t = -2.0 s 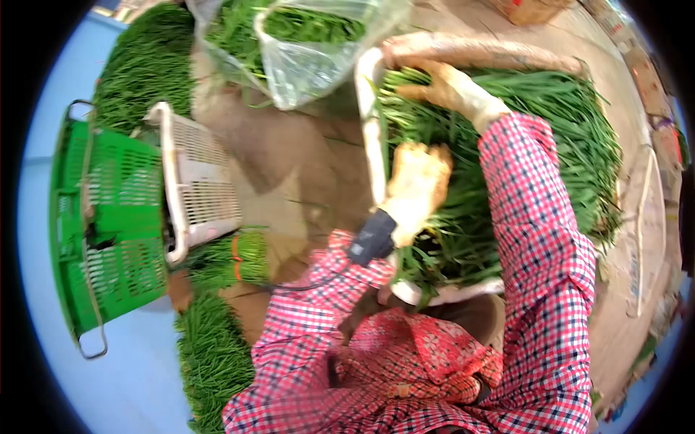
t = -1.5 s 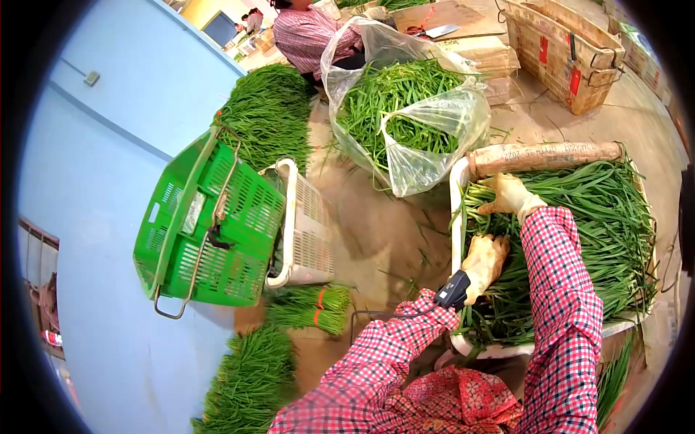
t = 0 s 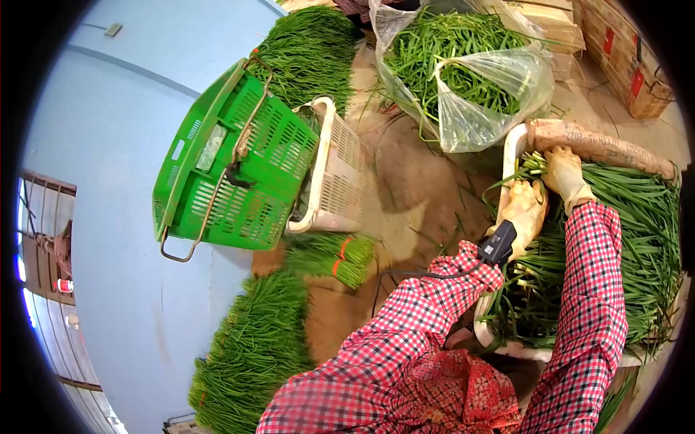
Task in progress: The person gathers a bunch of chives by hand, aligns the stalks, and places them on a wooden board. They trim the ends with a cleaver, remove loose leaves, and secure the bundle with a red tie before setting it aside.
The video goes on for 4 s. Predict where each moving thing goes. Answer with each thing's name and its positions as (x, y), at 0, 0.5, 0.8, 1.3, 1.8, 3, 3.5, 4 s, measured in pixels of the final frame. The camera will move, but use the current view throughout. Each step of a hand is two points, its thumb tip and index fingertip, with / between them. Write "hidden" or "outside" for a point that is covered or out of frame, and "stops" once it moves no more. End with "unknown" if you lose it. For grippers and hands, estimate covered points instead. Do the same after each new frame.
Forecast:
bunch of green chives: (540, 169) (540, 167) (540, 170) (596, 159) (574, 178) hidden hidden hidden
left hand: (508, 188)/(529, 185) (509, 181)/(517, 197) (512, 182)/(513, 197) (555, 196)/(558, 180) (572, 180)/(571, 165) (575, 199)/(577, 177) outside/(564, 433) unknown
right hand: (547, 173)/(550, 157) (555, 169)/(550, 144) (555, 157)/(554, 151) (579, 156)/(585, 143) (573, 184)/(572, 151) unknown

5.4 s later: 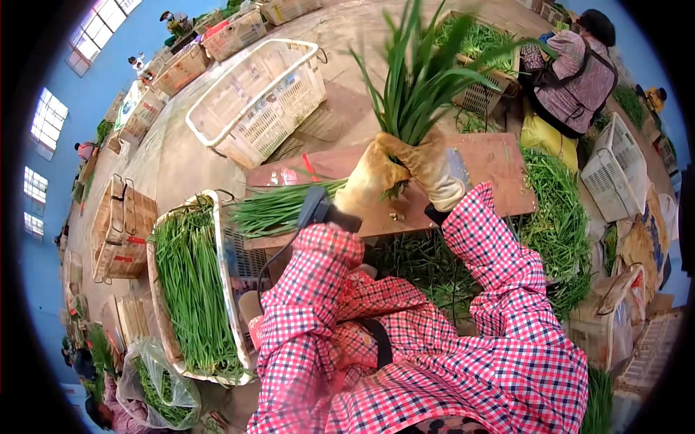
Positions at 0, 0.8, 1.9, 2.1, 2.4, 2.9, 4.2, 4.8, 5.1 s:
bunch of green chives: (407, 122) (400, 112) (394, 120) (395, 119) (394, 113) (397, 113) (393, 122) (413, 129) (401, 131)
left hand: (412, 169)/(414, 148) (396, 148)/(400, 139) (413, 143)/(406, 139) (413, 144)/(407, 140) (405, 143)/(401, 136) (406, 142)/(402, 138) (394, 140)/(394, 136) (380, 177)/(352, 125) (412, 174)/(372, 130)
right hand: (384, 140)/(391, 120) (377, 138)/(384, 103) (398, 110)/(390, 75) (400, 108)/(388, 77) (428, 103)/(409, 59) (407, 104)/(411, 102) (375, 121)/(371, 110) (410, 90)/(405, 91) (386, 110)/(383, 112)

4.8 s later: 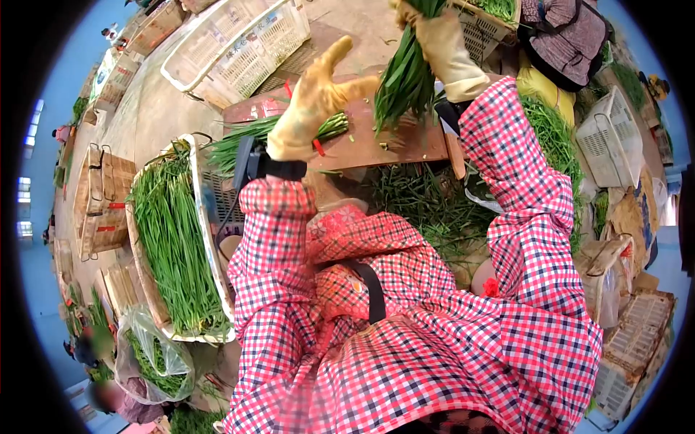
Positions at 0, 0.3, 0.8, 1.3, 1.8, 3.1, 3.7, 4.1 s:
bunch of green chives: (413, 49) (400, 49) (304, 71) (253, 115) (250, 133) (262, 128) (291, 130) (262, 154)
left hand: (377, 90)/(343, 40) (410, 97)/(366, 47) (314, 32)/(315, 36) (190, 67)/(207, 67) (191, 92)/(203, 91) (206, 102)/(220, 97) (232, 107)/(248, 106) (225, 143)/(240, 141)
right hand: (411, 8)/(405, 10) (384, 25)/(379, 28) (386, 139)/(386, 83) (425, 229)/(423, 216) (407, 216)/(399, 208) (502, 162)/(489, 155) (385, 139)/(387, 130) (386, 163)/(380, 136)

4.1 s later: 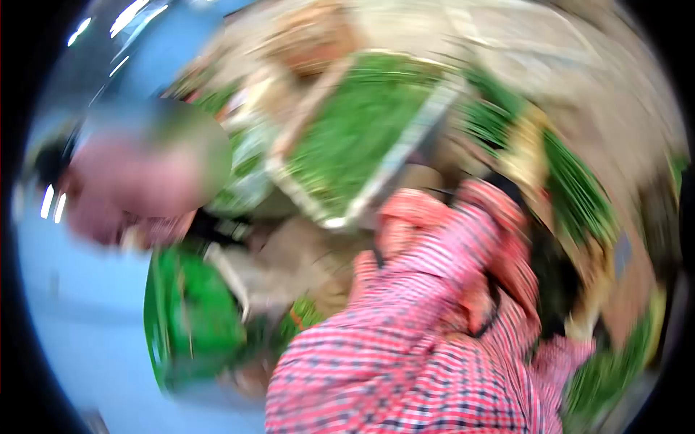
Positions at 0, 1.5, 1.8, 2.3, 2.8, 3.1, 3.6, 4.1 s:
bunch of green chives: (543, 157) (483, 144) (461, 136) (442, 136) (451, 135) (455, 136) (460, 150) (471, 152)
left hand: (530, 120)/(538, 131) (445, 113)/(452, 117) (438, 120)/(437, 108) (421, 129)/(417, 93) (436, 122)/(430, 98) (442, 122)/(436, 107) (416, 113)/(427, 117) (444, 132)/(448, 130)
right hand: (593, 254)/(601, 234) (527, 200)/(528, 184) (519, 204)/(516, 190) (518, 204)/(516, 185) (521, 196)/(516, 183) (520, 194)/(517, 185) (545, 230)/(547, 224) (523, 204)/(526, 191)

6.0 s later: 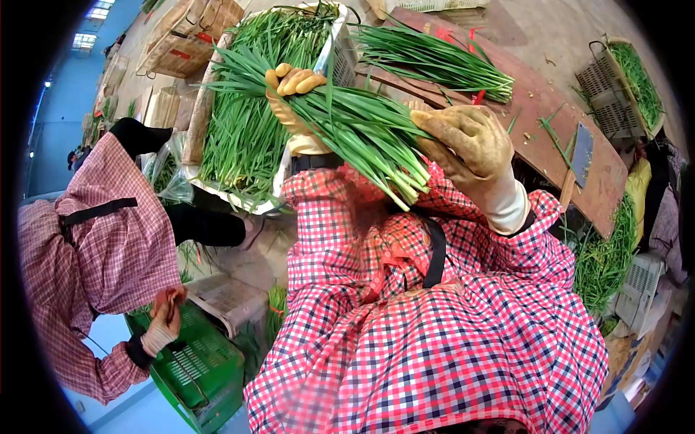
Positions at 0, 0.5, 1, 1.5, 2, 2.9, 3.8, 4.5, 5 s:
bunch of green chives: (331, 114) (328, 112) (320, 130) (330, 116) (351, 110) (328, 103) (339, 104) (363, 94) (359, 64)
left hand: (265, 73)/(274, 71) (257, 79)/(266, 81) (245, 103)/(254, 110) (271, 82)/(272, 89) (299, 74)/(315, 74) (273, 72)/(292, 69) (294, 70)/(311, 70) (290, 64)/(304, 59) (296, 64)/(310, 55)
right hand: (426, 143)/(421, 117) (481, 143)/(481, 130) (441, 161)/(449, 119) (468, 138)/(465, 131) (453, 136)/(447, 128) (459, 145)/(454, 148) (456, 150)/(450, 149) (473, 126)/(468, 99) (517, 118)/(506, 115)

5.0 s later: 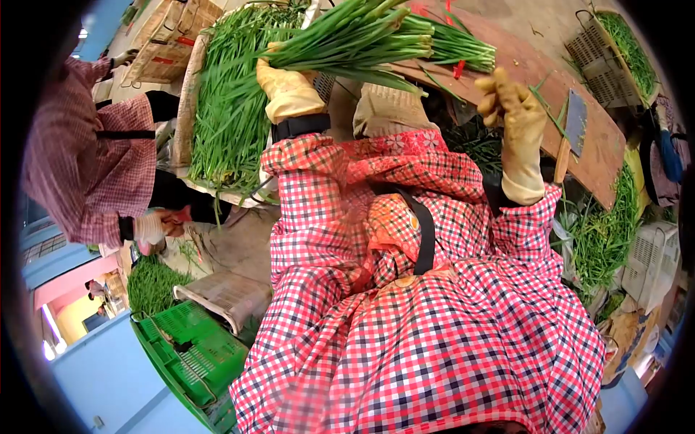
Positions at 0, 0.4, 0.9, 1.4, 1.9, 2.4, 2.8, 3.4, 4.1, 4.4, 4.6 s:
bunch of green chives: (326, 46) (322, 40) (331, 41) (323, 37) (338, 57) (326, 84) (332, 86) (342, 88) (370, 75) stops
left hand: (263, 55)/(275, 44) (265, 47)/(277, 38) (262, 51)/(276, 38) (259, 47)/(270, 42) (262, 45)/(270, 41) (251, 47)/(261, 44) (263, 40)/(269, 40) (293, 38)/(304, 38) (321, 39)/(332, 38) (319, 40)/(329, 38) (314, 40)/(325, 39)
right hand: (492, 79)/(482, 77) (470, 85)/(465, 69) (411, 93)/(414, 66) (482, 119)/(480, 110) (476, 89)/(487, 54) (437, 89)/(437, 67) (448, 95)/(448, 78) (417, 161)/(386, 119) (441, 99)/(433, 86) (455, 93)/(442, 84) (498, 121)/(490, 119)

